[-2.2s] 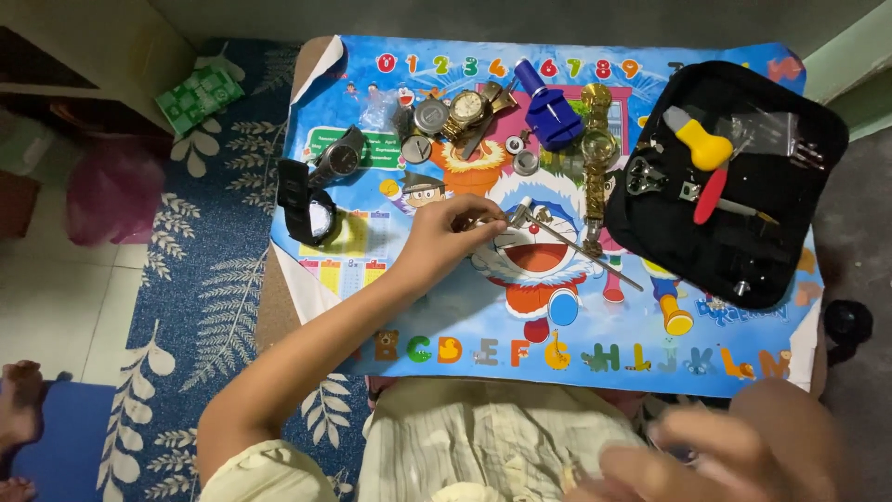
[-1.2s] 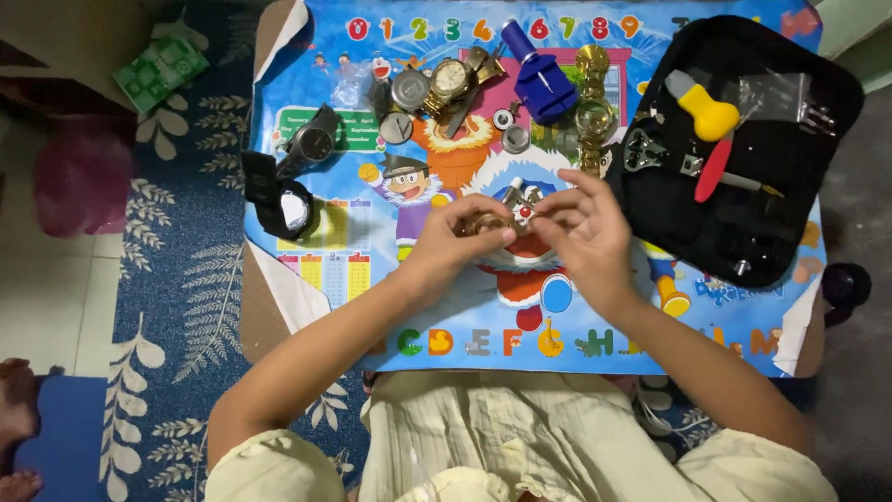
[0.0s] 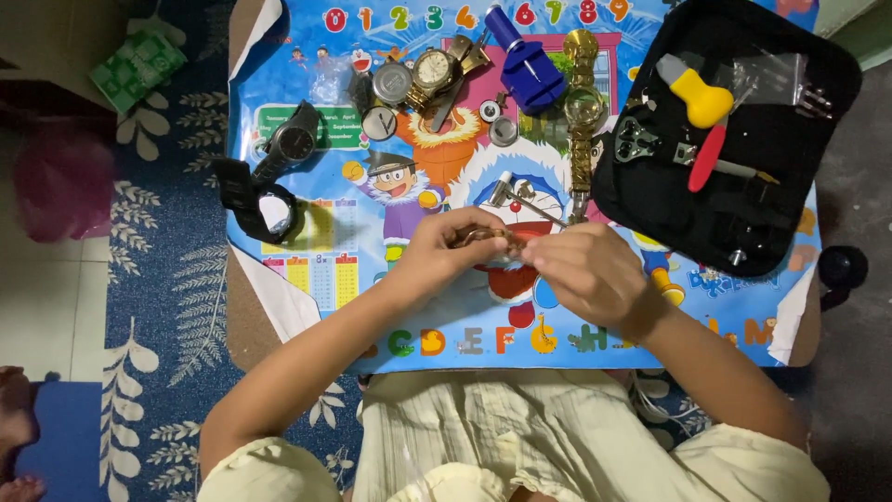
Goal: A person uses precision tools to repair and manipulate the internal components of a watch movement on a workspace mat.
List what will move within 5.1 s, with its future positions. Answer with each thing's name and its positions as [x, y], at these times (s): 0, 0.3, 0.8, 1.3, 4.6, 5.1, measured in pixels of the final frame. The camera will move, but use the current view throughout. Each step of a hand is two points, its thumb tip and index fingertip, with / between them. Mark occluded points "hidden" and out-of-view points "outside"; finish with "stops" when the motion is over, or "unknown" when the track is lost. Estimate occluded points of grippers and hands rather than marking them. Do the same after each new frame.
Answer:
gold watch case with band stub: [484, 240] [489, 242] [489, 248] [488, 250] [416, 184] [403, 180]
left hand: [508, 246]/[512, 236] [507, 253]/[513, 241] [508, 264]/[515, 251] [507, 268]/[513, 259] [436, 175]/[437, 165] [439, 175]/[429, 158]
right hand: [532, 252]/[530, 257] [516, 286]/[513, 292] [525, 292]/[518, 289] [514, 298]/[512, 293] unknown

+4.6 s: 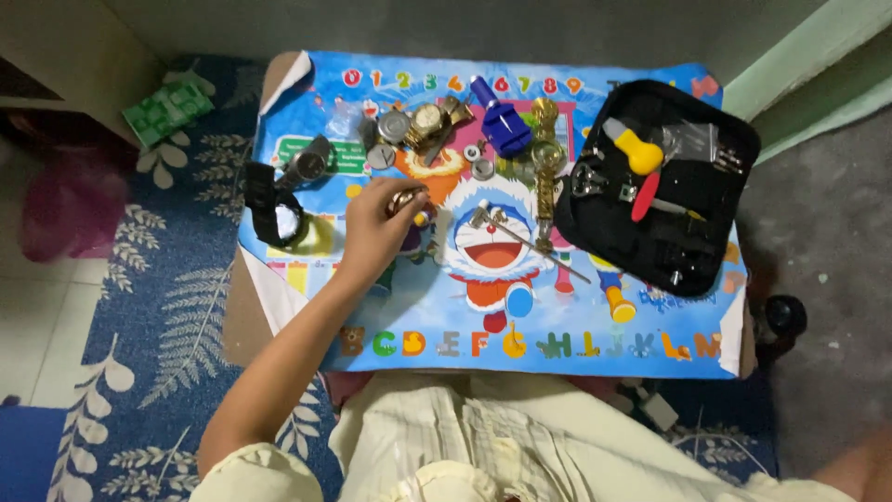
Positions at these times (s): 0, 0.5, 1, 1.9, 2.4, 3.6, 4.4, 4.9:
gold watch case with band stub: [404, 201] [393, 197] [400, 193] [422, 217] [453, 251] [461, 257] [464, 252] [475, 252]
left hand: [421, 194]/[422, 186] [423, 194]/[416, 182] [415, 199]/[408, 183] [435, 221]/[422, 207] [464, 249]/[456, 239] [472, 263]/[464, 249] [464, 254]/[472, 237] [466, 244]/[461, 221]

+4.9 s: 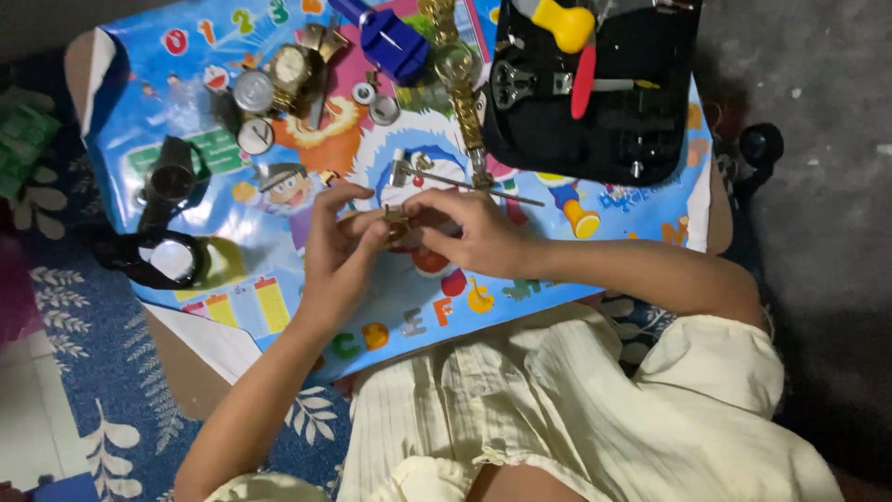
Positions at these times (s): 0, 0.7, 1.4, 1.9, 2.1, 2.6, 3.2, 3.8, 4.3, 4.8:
gold watch case with band stub: [397, 227] [412, 240] [416, 253] [415, 233] [412, 218] [420, 223] [415, 224] [266, 205] [119, 191] [368, 198]
left hand: [381, 225]/[366, 197] [406, 242]/[406, 236] [401, 265]/[420, 244] [403, 250]/[420, 224] [400, 245]/[412, 213] [401, 243]/[416, 209] [397, 244]/[405, 213] [254, 211]/[253, 182] [183, 222]/[167, 194] [357, 226]/[349, 199]
right hand: [420, 232]/[403, 214] [413, 246]/[410, 247] [411, 233]/[405, 242] [419, 241]/[414, 245] [422, 245]/[406, 240] [414, 213]/[408, 202] [405, 205]/[423, 206] [324, 186]/[345, 190] [250, 210]/[244, 209] [424, 179]/[412, 177]

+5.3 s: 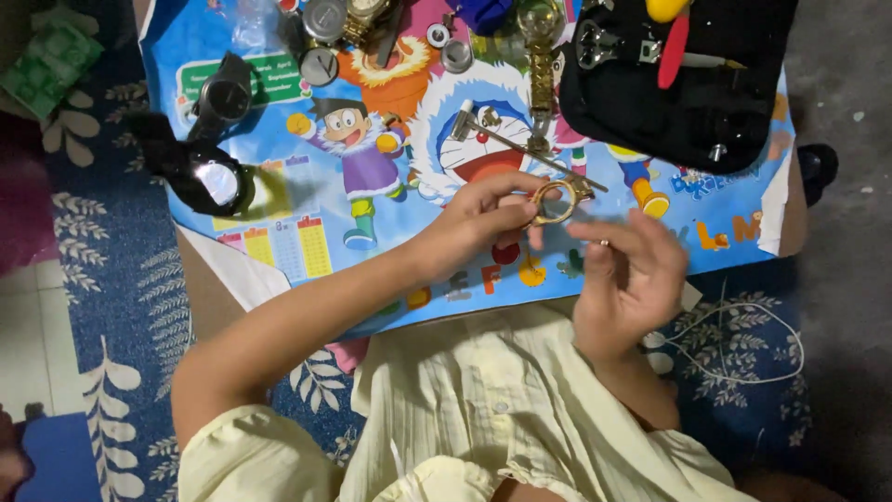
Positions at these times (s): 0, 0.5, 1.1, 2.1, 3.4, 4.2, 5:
gold watch case with band stub: [555, 201] [530, 193] [522, 191] [493, 175] [517, 194] [496, 184] [477, 202]
thin metal precision tool: [602, 244] [520, 234] [515, 218] [497, 220] [500, 220] [494, 217] [491, 219]
left hand: [528, 208]/[555, 191] [505, 196]/[533, 179] [498, 193]/[525, 176] [470, 182]/[439, 175] [496, 200]/[492, 177] [481, 171]/[488, 178] [479, 176]/[480, 181]
right hand: [594, 241]/[635, 211] [545, 250]/[555, 242] [539, 235]/[548, 228] [510, 221]/[499, 218] [501, 214]/[493, 240] [497, 221]/[490, 237] [491, 221]/[488, 236]

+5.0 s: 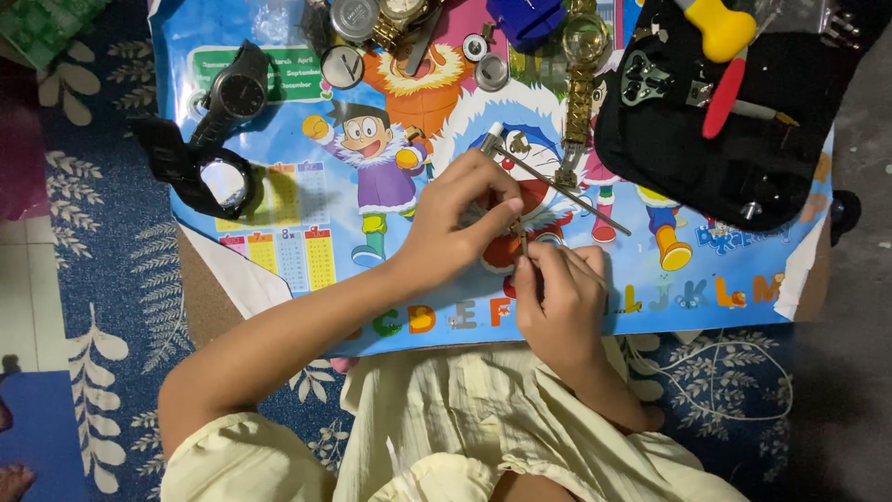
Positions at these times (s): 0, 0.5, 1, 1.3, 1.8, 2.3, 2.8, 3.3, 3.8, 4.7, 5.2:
gold watch case with band stub: [510, 222] [506, 223] [498, 225] [499, 228] [492, 229] [492, 229] [492, 229] [492, 229] [492, 229] [506, 230] [496, 225]
thin metal precision tool: [525, 247] [532, 257] [526, 263] [526, 262] [525, 267] [518, 269] [517, 273] [516, 274] [504, 268] [539, 274] [551, 279]
left hand: [520, 202]/[519, 207] [519, 203]/[520, 207] [510, 192]/[514, 196] [511, 190]/[514, 196] [371, 49]/[360, 55] [315, 56]/[318, 52] [320, 59]/[331, 43] [319, 30]/[317, 40] [403, 110]/[395, 125] [494, 258]/[482, 243] [516, 236]/[498, 238]
right hand: [526, 249]/[520, 264] [534, 258]/[526, 273] [537, 271]/[526, 262] [536, 273]/[524, 261] [532, 276]/[521, 261] [529, 279]/[516, 265] [524, 280]/[513, 270] [523, 279]/[511, 271] [512, 273]/[496, 258] [551, 267]/[534, 258] [559, 285]/[544, 257]

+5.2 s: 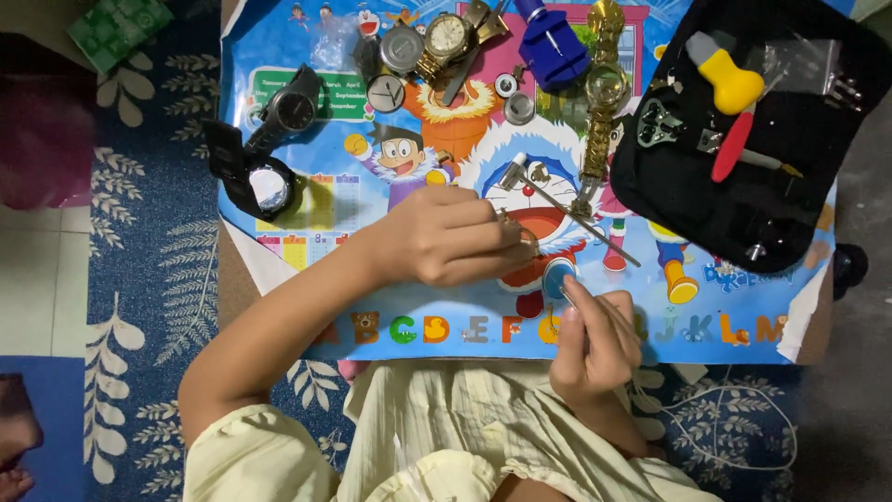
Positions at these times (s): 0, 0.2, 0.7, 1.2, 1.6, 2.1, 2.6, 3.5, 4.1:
thin metal precision tool: [567, 296] [560, 297] [538, 294] [572, 330] [557, 330] [551, 324] [551, 329] [547, 314] [543, 315]
left hand: [539, 250]/[523, 251] [541, 250]/[527, 253] [532, 252]/[537, 246] [533, 248]/[539, 244] [538, 258]/[537, 256] [549, 283]/[547, 283] [539, 269]/[535, 273] [544, 278]/[538, 276] [544, 279]/[539, 276]
right hand: [575, 302]/[563, 275] [570, 306]/[555, 276] [555, 290]/[540, 310] [556, 297]/[562, 333] [555, 305]/[560, 343] [562, 292]/[556, 336] [547, 301]/[553, 337] [554, 292]/[551, 327] [562, 294]/[549, 327]

